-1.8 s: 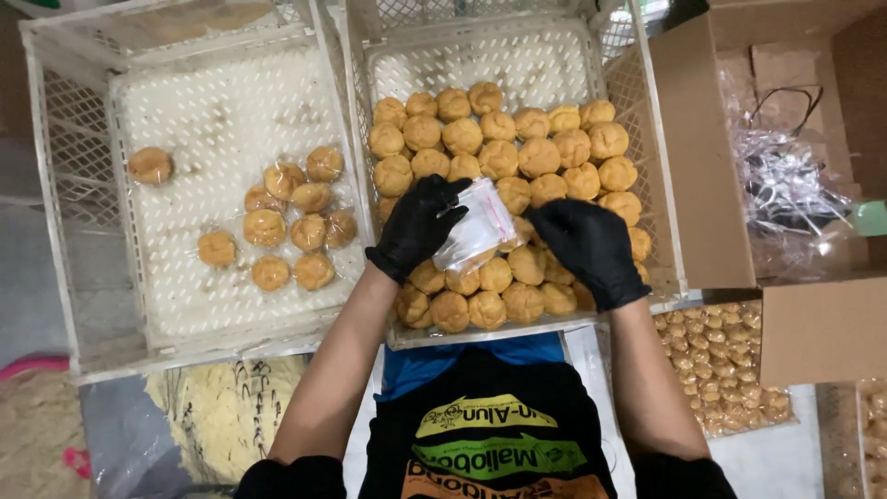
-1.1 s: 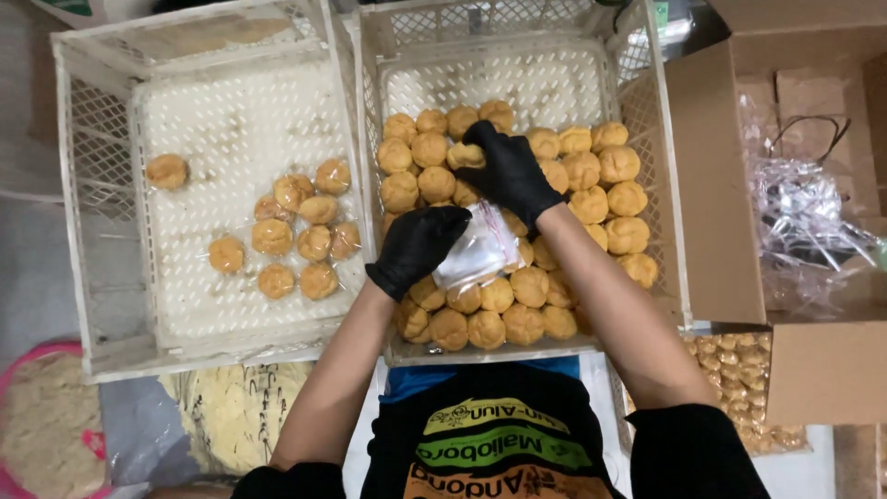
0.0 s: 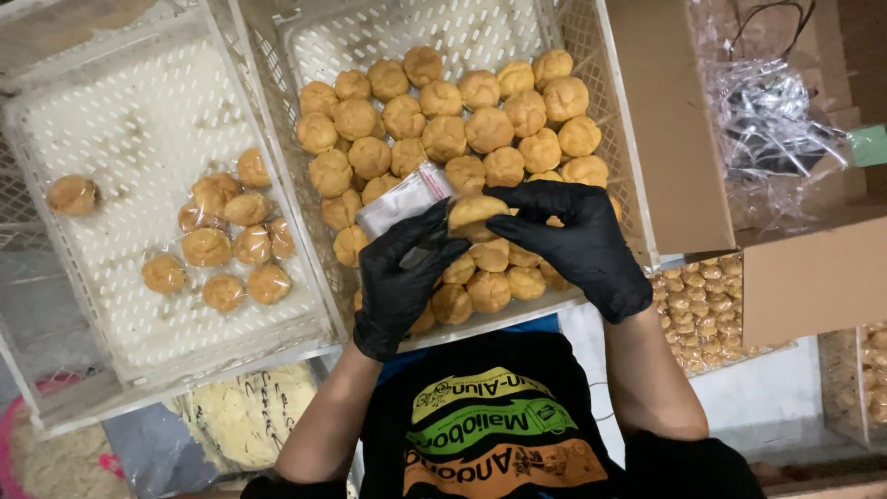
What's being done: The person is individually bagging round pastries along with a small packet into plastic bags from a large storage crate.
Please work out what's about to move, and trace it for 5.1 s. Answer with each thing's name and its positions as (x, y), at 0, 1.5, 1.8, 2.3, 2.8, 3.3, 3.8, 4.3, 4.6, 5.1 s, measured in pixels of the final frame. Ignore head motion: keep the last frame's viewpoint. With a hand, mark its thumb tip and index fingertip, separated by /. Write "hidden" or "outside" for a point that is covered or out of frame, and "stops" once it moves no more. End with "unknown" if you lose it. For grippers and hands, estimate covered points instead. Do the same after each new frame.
round golden pastry: (475, 212) (470, 254) (490, 253) (518, 273) (496, 238) (492, 239) (502, 245) (302, 235) (225, 266) (225, 266)
round golden pastry: (355, 118) (355, 118) (355, 118) (355, 118) (355, 118) (355, 118) (355, 118) (355, 118) (355, 118) (446, 87)
clear plastic bag: (441, 241) (462, 255) (483, 254) (514, 265) (495, 233) (493, 235) (503, 241) (304, 235) (225, 266) (225, 266)
left hand: (463, 240)/(444, 205) (506, 256)/(494, 228) (504, 240)/(492, 207) (534, 248)/(535, 207) (492, 210)/(500, 175) (470, 204)/(488, 176) (462, 211)/(487, 194) (318, 261)/(241, 184) (345, 261)/(234, 179) (421, 199)/(404, 169)
right hand: (490, 226)/(491, 194) (532, 242)/(528, 266) (524, 239)/(515, 248) (569, 204)/(577, 188) (848, 3)/outside (553, 226)/(562, 200) (521, 227)/(508, 212) (431, 146)/(429, 134) (348, 132)/(361, 91) (423, 123)/(433, 49)

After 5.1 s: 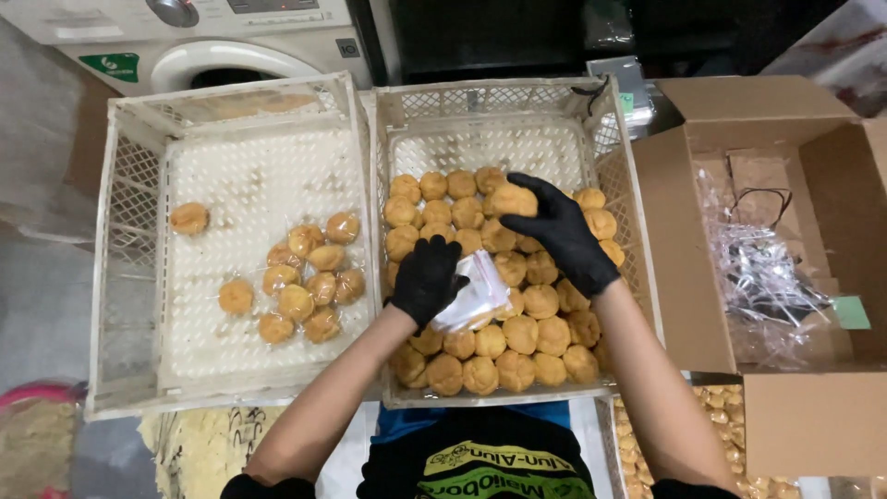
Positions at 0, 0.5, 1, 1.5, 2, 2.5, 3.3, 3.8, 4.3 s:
round golden pastry: (513, 202) (496, 303) (545, 291) (533, 299) (533, 318) (526, 346) (519, 350) (530, 373) (528, 365)
clear plastic bag: hidden (461, 285) (484, 284) (495, 315) (505, 330) (517, 347) (519, 349) (531, 368) (533, 359)
left hand: (465, 283)/(456, 256) (444, 267)/(456, 246) (502, 303)/(503, 291) (512, 318)/(505, 293) (536, 347)/(527, 306) (523, 369)/(524, 326) (548, 350)/(545, 314) (550, 364)/(550, 317) (545, 347)/(551, 315)
right hand: (494, 223)/(509, 176) (485, 323)/(486, 282) (537, 302)/(560, 263) (538, 315)/(554, 277) (547, 333)/(548, 312) (553, 355)/(543, 343) (544, 356)/(528, 347) (543, 328)/(557, 314) (560, 316)/(568, 307)

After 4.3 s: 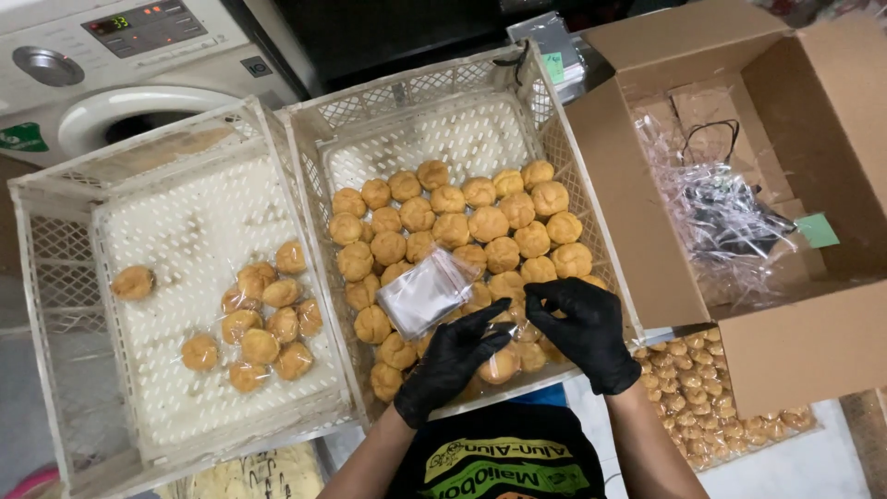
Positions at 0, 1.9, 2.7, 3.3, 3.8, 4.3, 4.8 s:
round golden pastry: (498, 365) (488, 323) (508, 353) (275, 306) (272, 295) stops
stack of clear plastic bags: (425, 292) (425, 292) (425, 292) (425, 292) (425, 292) (425, 292) (445, 282)
clear plastic bag: (500, 358) (488, 323) (507, 351) (275, 306) (272, 295) stops
left hand: (511, 342)/(512, 308) (471, 293)/(471, 266) (492, 340)/(482, 325) (362, 316)/(346, 286) (491, 330)/(492, 322) (505, 328)/(502, 321) (450, 292)/(444, 276)
right hand: (521, 307)/(527, 297) (604, 258)/(593, 282) (524, 314)/(509, 312) (527, 317)/(527, 305) (545, 311)/(553, 297) (523, 319)/(531, 285) (722, 125)/(729, 95)

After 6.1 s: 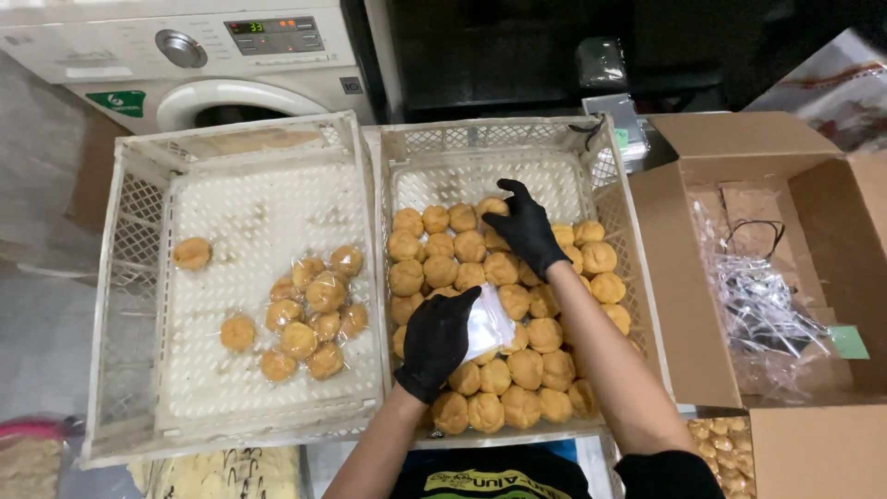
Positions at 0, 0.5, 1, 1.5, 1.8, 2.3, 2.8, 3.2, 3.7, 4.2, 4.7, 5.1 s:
round golden pastry: (492, 211) (592, 323) (574, 342) (583, 361) (555, 378) (551, 378) (547, 379) (557, 400) (561, 386) (539, 369) (531, 353) (532, 361)
clear plastic bag: hidden (518, 320) (537, 357) (547, 374) (548, 380) (551, 384) (544, 385) (554, 401) (559, 386) (538, 370) (530, 353) (532, 361)
left hand: (464, 310)/(478, 294) (514, 330)/(524, 309) (555, 365)/(553, 327) (572, 386)/(564, 343) (568, 388)/(571, 359) (567, 390)/(575, 360) (556, 360)/(556, 332) (568, 378)/(569, 344) (560, 371)/(572, 351) (534, 350)/(541, 320) (513, 332)/(527, 308) (516, 335)/(528, 317)
right hand: (483, 218)/(498, 190) (593, 324)/(600, 298) (583, 352)/(577, 324) (588, 379)/(594, 354) (578, 391)/(562, 366) (576, 391)/(560, 375) (567, 353)/(569, 338) (562, 351)/(563, 342) (584, 334)/(592, 326) (771, 217)/(768, 213) (702, 307)/(674, 311) (547, 361)/(560, 327)

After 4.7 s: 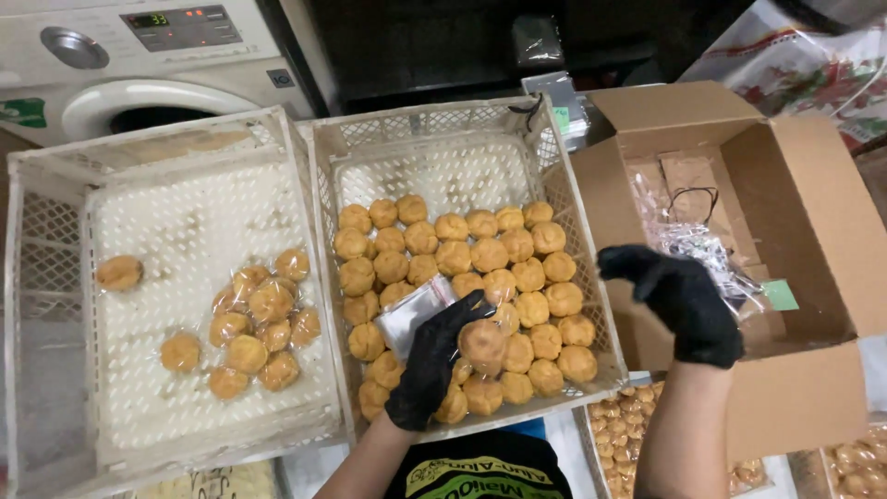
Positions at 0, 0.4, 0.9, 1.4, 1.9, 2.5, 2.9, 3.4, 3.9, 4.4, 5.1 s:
round golden pastry: (482, 342) (485, 350) (488, 371) (418, 370) (146, 406) stops
round golden pastry: (412, 209) (412, 209) (412, 209) (412, 209) (414, 209) (445, 278) (447, 318) (495, 290) (487, 307) (509, 324) (526, 338)
stack of clear plastic bags: (413, 315) (413, 315) (413, 315) (413, 315) (413, 315) (413, 315) (427, 333) (442, 323) (425, 325) stops
clear plastic bag: (482, 342) (485, 350) (488, 372) (418, 370) (146, 406) stops
clear plastic bag: hidden hidden hidden hidden hidden hidden hidden (456, 320) (457, 329) (475, 344) (500, 345)
left hand: (465, 323)/(478, 297) (469, 325)/(480, 306) (474, 353)/(489, 338) (410, 359)/(397, 297) (385, 313)/(276, 283) (428, 296)/(424, 280) (413, 287)/(414, 274) (457, 319)/(455, 293) (478, 331)/(464, 292) (509, 347)/(500, 308) (528, 364)/(529, 317)
right hand: (643, 279)/(619, 285) (502, 347)/(513, 312) (515, 349)/(503, 342) (499, 336)/(494, 349) (416, 211)/(421, 185) (437, 292)/(424, 258) (441, 322)/(429, 298) (492, 293)/(499, 264) (497, 321)/(493, 288) (519, 333)/(512, 305) (536, 348)/(524, 322)

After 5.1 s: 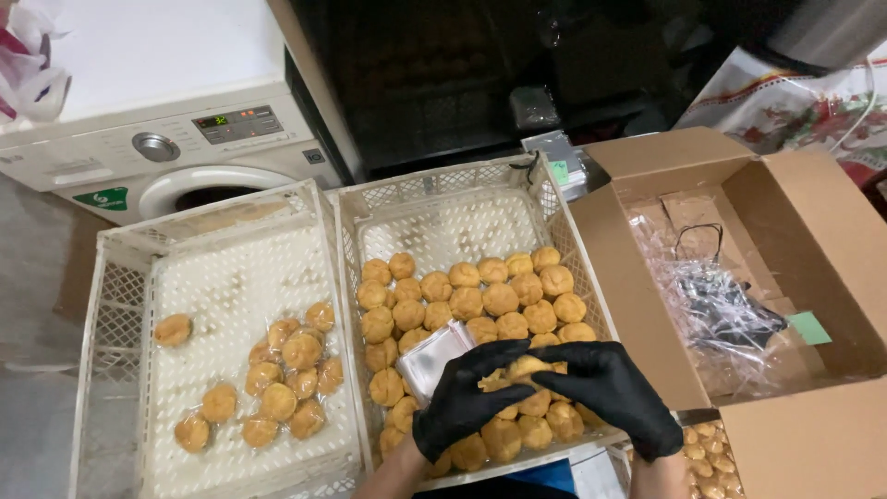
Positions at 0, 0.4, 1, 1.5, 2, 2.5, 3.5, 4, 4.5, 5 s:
round golden pastry: (527, 369) (512, 379) (512, 395) (512, 406) (492, 384) (474, 362) (496, 421) (376, 412) (273, 405) (273, 405)
round golden pastry: (401, 265) (401, 265) (401, 265) (401, 265) (401, 265) (401, 265) (401, 265) (401, 265) (408, 260) (464, 332)
clear plastic bag: (504, 377) (505, 382) (506, 386) (512, 401) (493, 383) (475, 362) (497, 422) (378, 413) (273, 405) (273, 405)
left hand: (531, 394)/(528, 348) (534, 389)/(532, 356) (527, 383)/(526, 355) (528, 380)/(528, 351) (494, 358)/(504, 346) (451, 338)/(464, 316) (482, 402)/(492, 372) (316, 380)/(267, 330) (446, 350)/(433, 333) (438, 339)/(438, 326)
right hand: (539, 379)/(527, 355) (533, 379)/(516, 372) (525, 371)/(532, 396) (526, 354)/(525, 345) (683, 227)/(676, 223) (655, 275)/(638, 270) (517, 382)/(507, 375) (431, 257)/(431, 249) (400, 271)/(400, 246) (456, 333)/(456, 298)

